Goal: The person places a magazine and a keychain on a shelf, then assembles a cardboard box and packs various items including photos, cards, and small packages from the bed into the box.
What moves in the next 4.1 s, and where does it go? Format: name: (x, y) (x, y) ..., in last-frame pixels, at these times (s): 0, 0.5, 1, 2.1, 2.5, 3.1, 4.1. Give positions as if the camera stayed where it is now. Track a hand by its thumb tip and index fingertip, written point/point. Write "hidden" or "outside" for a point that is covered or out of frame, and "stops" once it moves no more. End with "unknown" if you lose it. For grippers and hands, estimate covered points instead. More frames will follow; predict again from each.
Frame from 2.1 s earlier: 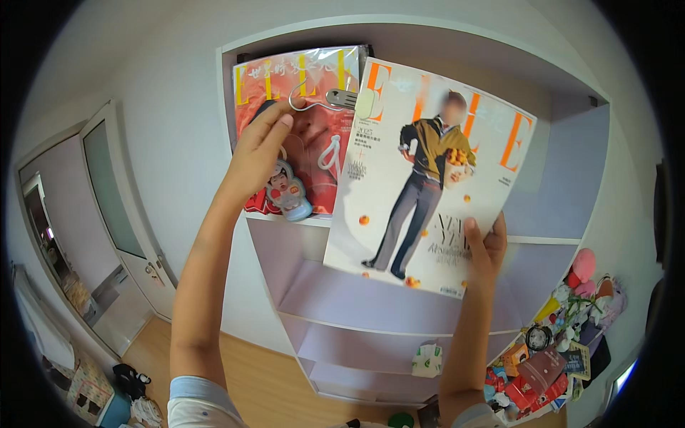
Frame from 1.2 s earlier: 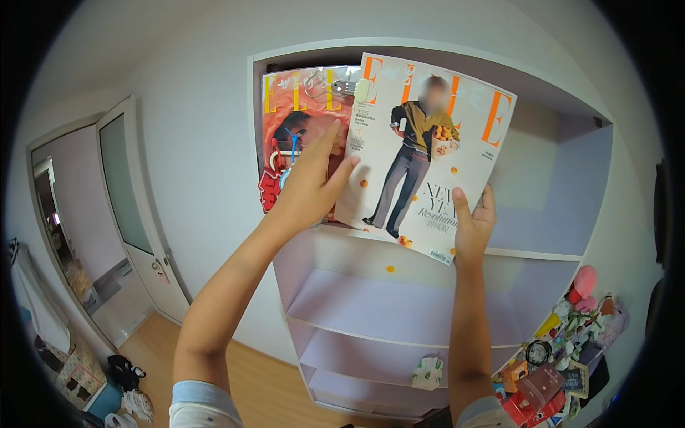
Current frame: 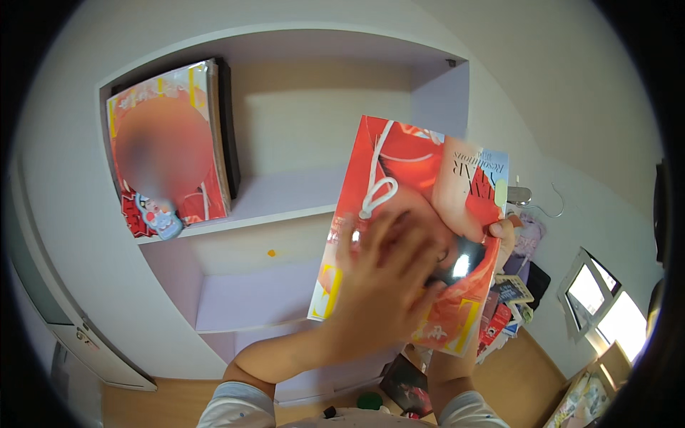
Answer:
ELLE magazine with white and red covers: (412, 233) (368, 238) (310, 246) (298, 283) (289, 307) (288, 324) (229, 205)
metal clip with wire hook: (517, 196) (479, 205) (413, 209) (231, 244) (241, 286) (271, 231) hidden
left hand: (429, 288)/(439, 231) (318, 263)/(308, 225) (264, 284)/(251, 248) (240, 298)/(192, 260) (258, 323)/(251, 313) (258, 330)/(256, 323) (149, 272)/(146, 254)
right hand: (493, 228)/(466, 197) (450, 232)/(432, 202) (408, 210)/(400, 199) (362, 239)/(351, 223) (334, 251)/(319, 235) (278, 232)/(271, 226) (375, 190)/(326, 169)

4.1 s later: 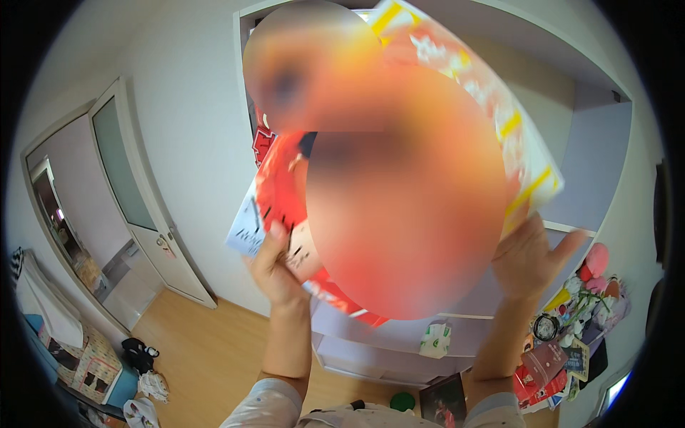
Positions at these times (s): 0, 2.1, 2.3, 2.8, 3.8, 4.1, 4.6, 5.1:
ELLE magazine with white and red covers: (396, 177) (327, 95) (326, 96) (312, 101) stops
keychain with blue photo holder and red charm: (263, 144) (295, 160) (299, 160) (287, 144) (287, 137) (290, 142) (279, 149) (279, 148)
left hand: (271, 220)/(271, 198) (292, 144)/(272, 126) (289, 142)/(278, 128) (270, 103)/(272, 92) (334, 162)/(306, 125) (343, 170)/(311, 137) (330, 185)/(298, 152) (288, 178)/(277, 150)
right hand: (553, 217)/(509, 173) (361, 80)/(370, 57) (362, 91)/(374, 67) (285, 87)/(283, 79) (336, 74)/(337, 74) (324, 86)/(322, 80) (336, 103)/(328, 93) (328, 125)/(318, 105)

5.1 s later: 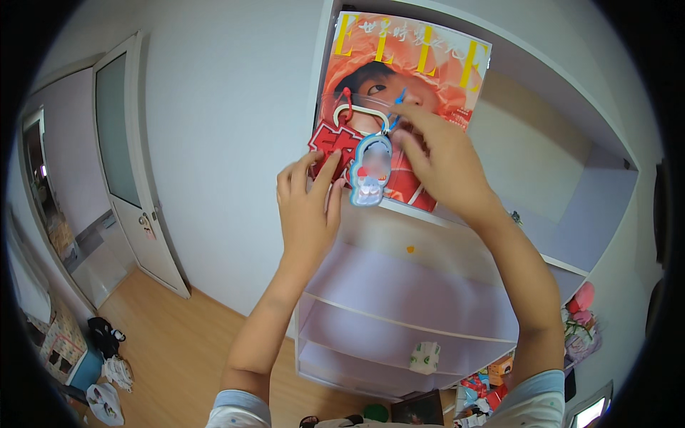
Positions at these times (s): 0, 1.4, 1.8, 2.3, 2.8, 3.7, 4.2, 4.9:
keychain with blue photo holder and red charm: (358, 153) (358, 157) (359, 161) (349, 164) (364, 166) (352, 164) (347, 166) (336, 158)
left hand: (343, 185)/(338, 153) (364, 195)/(354, 176) (368, 207)/(353, 189) (356, 202)/(350, 193) (335, 179)/(341, 180) (327, 170)/(319, 168) (301, 167)/(289, 162) (298, 169)/(259, 158)
right hand: (407, 142)/(399, 118) (420, 146)/(422, 134) (422, 150)/(422, 140) (433, 165)/(440, 157) (400, 186)/(403, 198) (378, 199)/(393, 222) (406, 292)/(412, 305) (435, 386)/(433, 390)

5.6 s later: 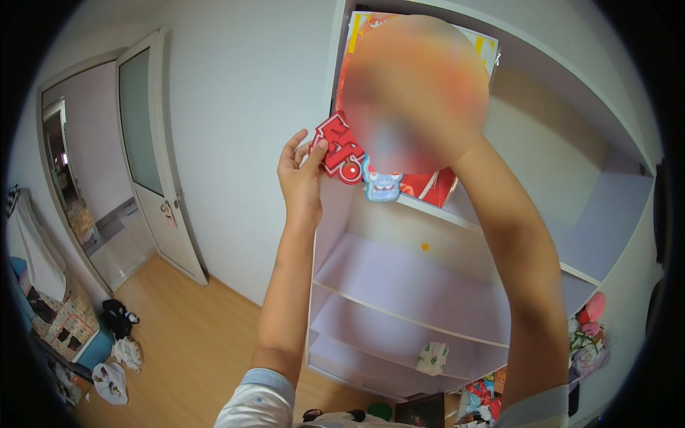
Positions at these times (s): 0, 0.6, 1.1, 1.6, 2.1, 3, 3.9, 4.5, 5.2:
keychain with blue photo holder and red charm: (362, 158) (349, 153) (354, 155) (368, 159) (379, 165) (366, 152) (373, 149) (364, 150) (412, 157)
left hand: (323, 140)/(309, 133) (318, 140)/(315, 135) (321, 142)/(308, 129) (369, 187)/(361, 179) (378, 195)/(385, 194) (363, 176)/(363, 164) (368, 192)/(371, 183) (329, 160)/(330, 171) (393, 169)/(373, 138)
right hand: (380, 102)/(374, 81) (358, 93)/(353, 84) (417, 110)/(412, 100) (547, 221)/(551, 213) (505, 206)/(508, 199) (392, 90)/(376, 55) (424, 107)/(420, 98) (373, 177)/(405, 136) (515, 184)/(516, 193)

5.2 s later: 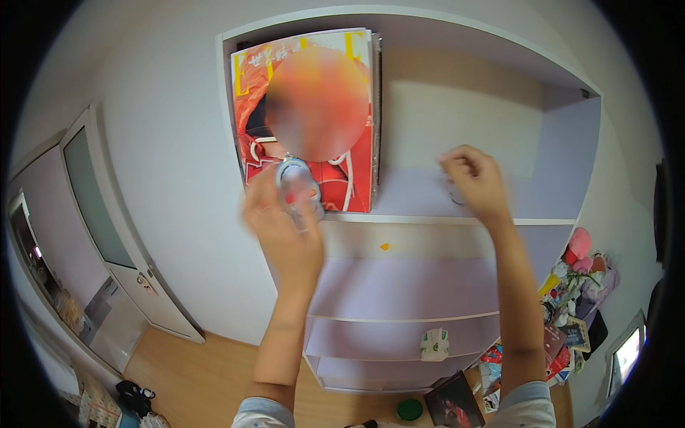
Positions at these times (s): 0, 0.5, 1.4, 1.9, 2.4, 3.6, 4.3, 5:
metal clip with wire hook: (456, 193) (464, 188) (461, 159) (432, 105) (408, 60) (375, 50) (372, 47) (381, 49)
keychain with blue photo holder and red charm: (291, 184) (316, 178) stops
left hand: (300, 193)/(270, 172) (372, 95)/(360, 52) (366, 74)/(351, 28) (357, 53)/(338, 36) (355, 45)/(351, 37) (348, 34)/(353, 37) (355, 61)/(337, 30) (356, 65)/(324, 25)
right hand: (439, 160)/(444, 168) (474, 181)/(477, 180) (465, 155)/(462, 157) (439, 94)/(425, 98) (416, 52)/(408, 56) (384, 44)/(382, 48) (379, 42)/(376, 46) (390, 56)/(385, 62)

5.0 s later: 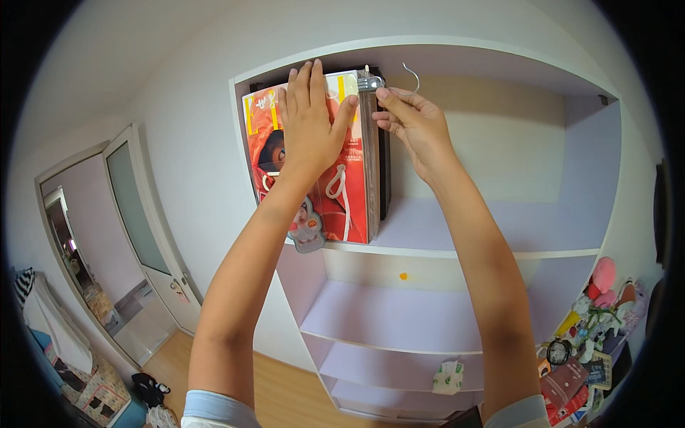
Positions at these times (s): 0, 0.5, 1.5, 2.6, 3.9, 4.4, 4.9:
left hand: (353, 100)/(319, 65) (377, 134)/(345, 91) (377, 134)/(334, 98) (381, 186)/(349, 154) unknown
right hand: (382, 89)/(384, 94) (404, 69)/(393, 80) (467, 375)/(466, 375) outside unknown

